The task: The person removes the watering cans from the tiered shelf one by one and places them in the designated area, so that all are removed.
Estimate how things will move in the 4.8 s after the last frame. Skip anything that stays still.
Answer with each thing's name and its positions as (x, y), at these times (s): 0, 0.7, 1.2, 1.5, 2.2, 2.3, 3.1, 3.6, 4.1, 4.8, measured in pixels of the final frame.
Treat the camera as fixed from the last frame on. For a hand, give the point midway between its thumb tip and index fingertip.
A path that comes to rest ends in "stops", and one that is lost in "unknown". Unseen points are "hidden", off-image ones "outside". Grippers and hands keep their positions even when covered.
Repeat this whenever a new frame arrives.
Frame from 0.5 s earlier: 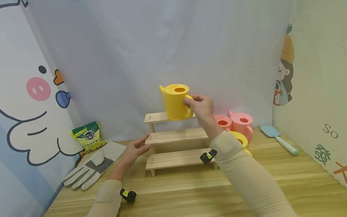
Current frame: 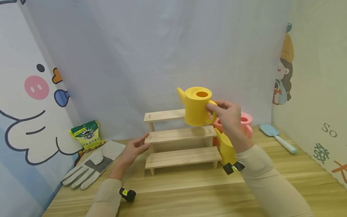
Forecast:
yellow watering can: (198, 107) (249, 112) (263, 122) (268, 123) (261, 140) (261, 141) (257, 145) stops
right hand: (204, 104) (256, 110) (270, 117) (274, 121) (270, 140) (268, 142) (264, 148) (262, 149) (261, 148) (265, 131)

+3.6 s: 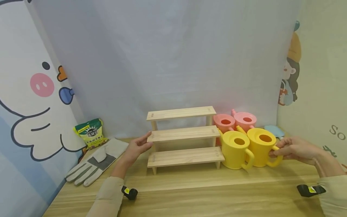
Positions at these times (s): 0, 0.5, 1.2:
right hand: (266, 150) (265, 150) (269, 132)

